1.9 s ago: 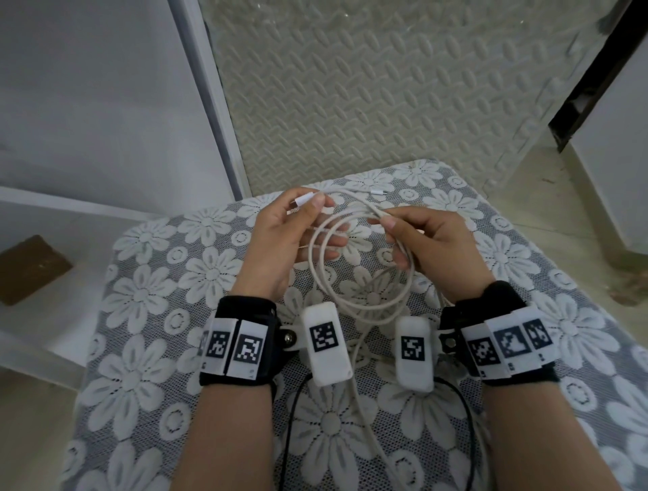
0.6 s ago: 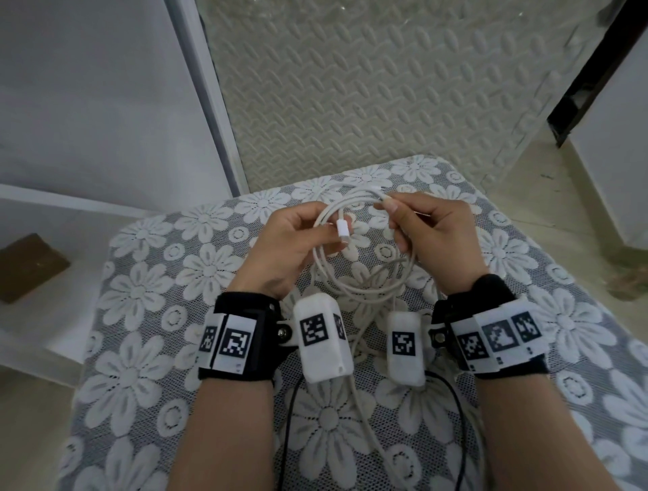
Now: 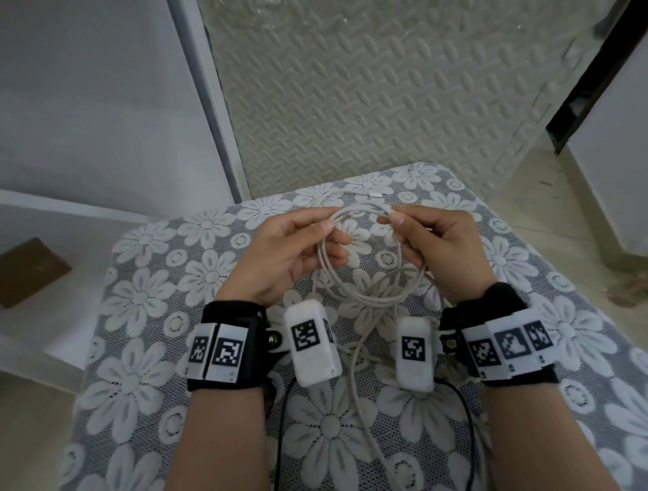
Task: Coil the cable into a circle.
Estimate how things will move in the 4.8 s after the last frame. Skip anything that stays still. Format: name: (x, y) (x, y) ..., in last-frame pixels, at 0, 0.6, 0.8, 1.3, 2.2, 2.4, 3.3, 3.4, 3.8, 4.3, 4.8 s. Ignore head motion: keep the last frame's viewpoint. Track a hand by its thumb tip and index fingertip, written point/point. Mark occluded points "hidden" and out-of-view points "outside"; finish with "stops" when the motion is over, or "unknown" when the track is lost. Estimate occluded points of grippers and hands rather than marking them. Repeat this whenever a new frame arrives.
white charging cable: (371, 255) (363, 276) (352, 263) (337, 244) (346, 235) (344, 235) (347, 251) (345, 261) (350, 264) (333, 242) (327, 227)
left hand: (326, 225)/(342, 216) (346, 223)/(362, 245) (319, 209)/(329, 238) (283, 192)/(290, 217) (299, 190)/(308, 215) (297, 189)/(307, 214) (307, 198)/(326, 222) (314, 198)/(339, 234) (334, 212)/(326, 243) (291, 189)/(297, 219) (259, 180)/(269, 206)
right hand: (392, 213)/(379, 214) (366, 237)/(358, 237) (365, 255)/(360, 237) (409, 210)/(410, 217) (395, 200)/(379, 202) (392, 208)/(379, 200) (386, 219)/(370, 230) (379, 227)/(364, 240) (366, 234)/(360, 247) (382, 217)/(373, 219) (418, 188)/(420, 192)

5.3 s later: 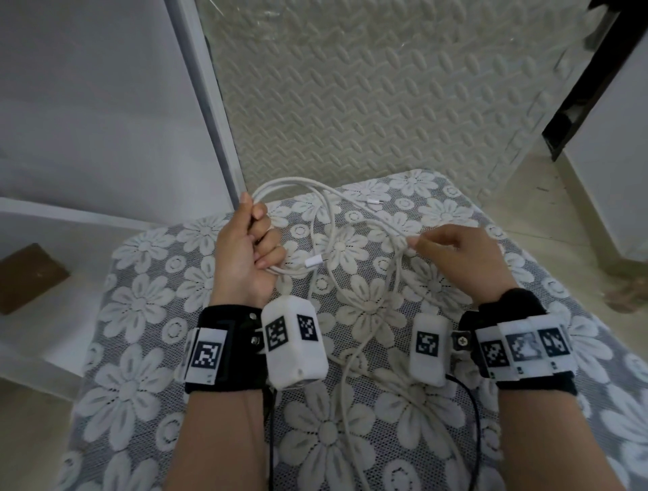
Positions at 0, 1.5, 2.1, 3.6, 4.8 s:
white charging cable: (319, 233) (393, 231) (435, 201) (374, 265) (356, 296)
left hand: (247, 192)/(259, 215) (369, 110)/(352, 166) (378, 98)/(383, 142) (355, 140)/(322, 192) (351, 174)/(310, 225)
right hand: (408, 235)/(414, 241) (451, 190)/(453, 186) (498, 153)/(494, 192) (476, 211)/(457, 259) (421, 195)/(391, 260)

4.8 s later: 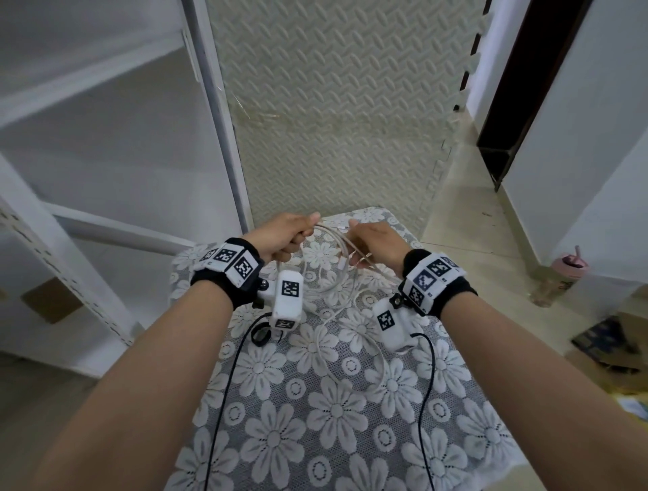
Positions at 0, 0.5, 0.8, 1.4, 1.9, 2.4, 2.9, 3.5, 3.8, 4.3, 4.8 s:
white charging cable: (324, 261) (317, 256) (310, 254) (310, 249) (299, 246) (296, 249) (297, 250) (293, 250) stops
left hand: (320, 212)/(305, 231) (300, 204)/(288, 224) (290, 196)/(279, 217) (282, 190)/(274, 210) (263, 190)/(256, 211) (252, 190)/(247, 211) (255, 194)/(250, 215) (237, 196)/(236, 217) (236, 197)/(235, 218) stops
right hand: (349, 220)/(340, 248) (348, 256)/(351, 261) (371, 247)/(365, 270) (381, 240)/(378, 251) (396, 240)/(398, 258) (402, 266)/(401, 272) (405, 260)/(396, 259) (413, 249)/(409, 237) (412, 250)/(419, 242) (416, 221)/(410, 225) (417, 248)/(412, 222)

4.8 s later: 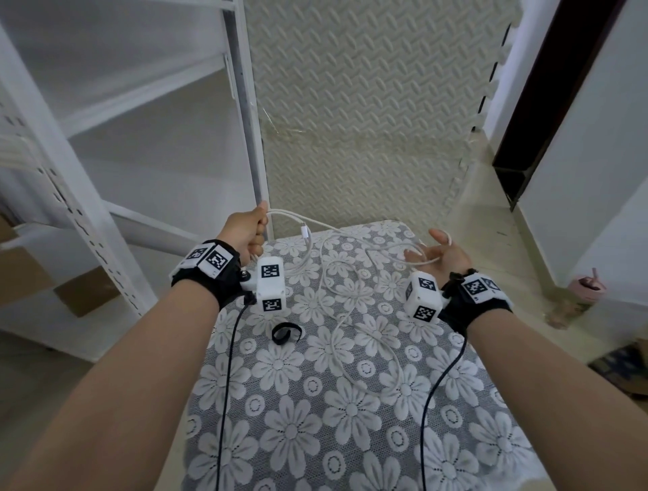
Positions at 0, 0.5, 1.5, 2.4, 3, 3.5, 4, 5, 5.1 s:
white charging cable: (314, 252) (316, 250) (316, 248) (325, 255) (324, 256) (322, 260) (336, 281) (314, 260) (315, 258)
left hand: (266, 201)/(264, 221) (272, 199)/(268, 219) (273, 196)/(271, 215) (317, 203)/(307, 225) (312, 204)/(304, 225) (313, 214)/(312, 237) (345, 236)/(330, 261) (305, 206)/(298, 231) (305, 202)/(300, 230)
right hand: (433, 259)/(430, 234) (432, 246)/(425, 237) (412, 230)/(392, 248) (338, 237)/(341, 242) (332, 249)/(346, 257) (342, 242)/(348, 259) (327, 255)/(338, 270) (357, 229)/(355, 260) (347, 234)/(346, 264)

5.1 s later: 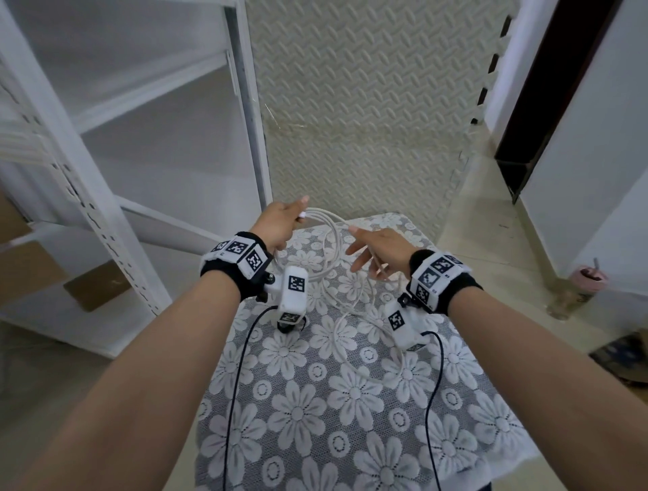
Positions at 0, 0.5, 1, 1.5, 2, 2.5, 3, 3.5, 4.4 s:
white charging cable: (318, 248) (320, 245) (325, 245) (332, 268) (335, 271) (326, 252) (318, 243) (319, 247) (323, 253)
left hand: (308, 194)/(303, 221) (306, 188)/(305, 216) (314, 191)/(314, 218) (333, 208)/(330, 242) (339, 219)/(322, 240) (314, 198)/(306, 219) (304, 191)/(296, 215) (311, 202)/(293, 222) (319, 207)/(319, 232)
right hand: (349, 224)/(348, 254) (324, 232)/(339, 212) (347, 213)/(335, 238) (334, 226)/(347, 248) (339, 225)/(339, 252) (341, 250)/(343, 254) (341, 238)/(345, 244) (339, 234)/(344, 244) (334, 236)/(341, 244)

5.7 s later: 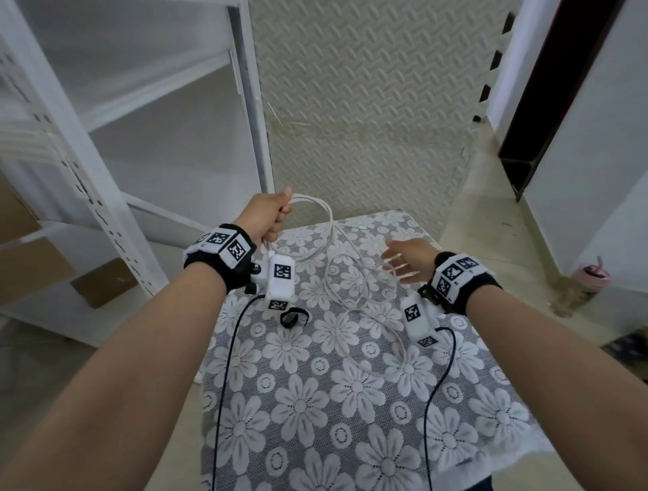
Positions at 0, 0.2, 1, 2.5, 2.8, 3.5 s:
white charging cable: (312, 237) (318, 238) (339, 242) (308, 216) (318, 226) (325, 219)
left hand: (291, 186)/(284, 208) (298, 186)/(292, 207) (325, 192)/(320, 215) (274, 164)/(274, 187) (296, 170)/(291, 194) (307, 164)/(303, 191)
right hand: (382, 242)/(381, 260) (372, 256)/(378, 279) (386, 247)/(378, 250) (420, 270)/(415, 267) (401, 286)/(407, 273) (345, 272)/(361, 274)

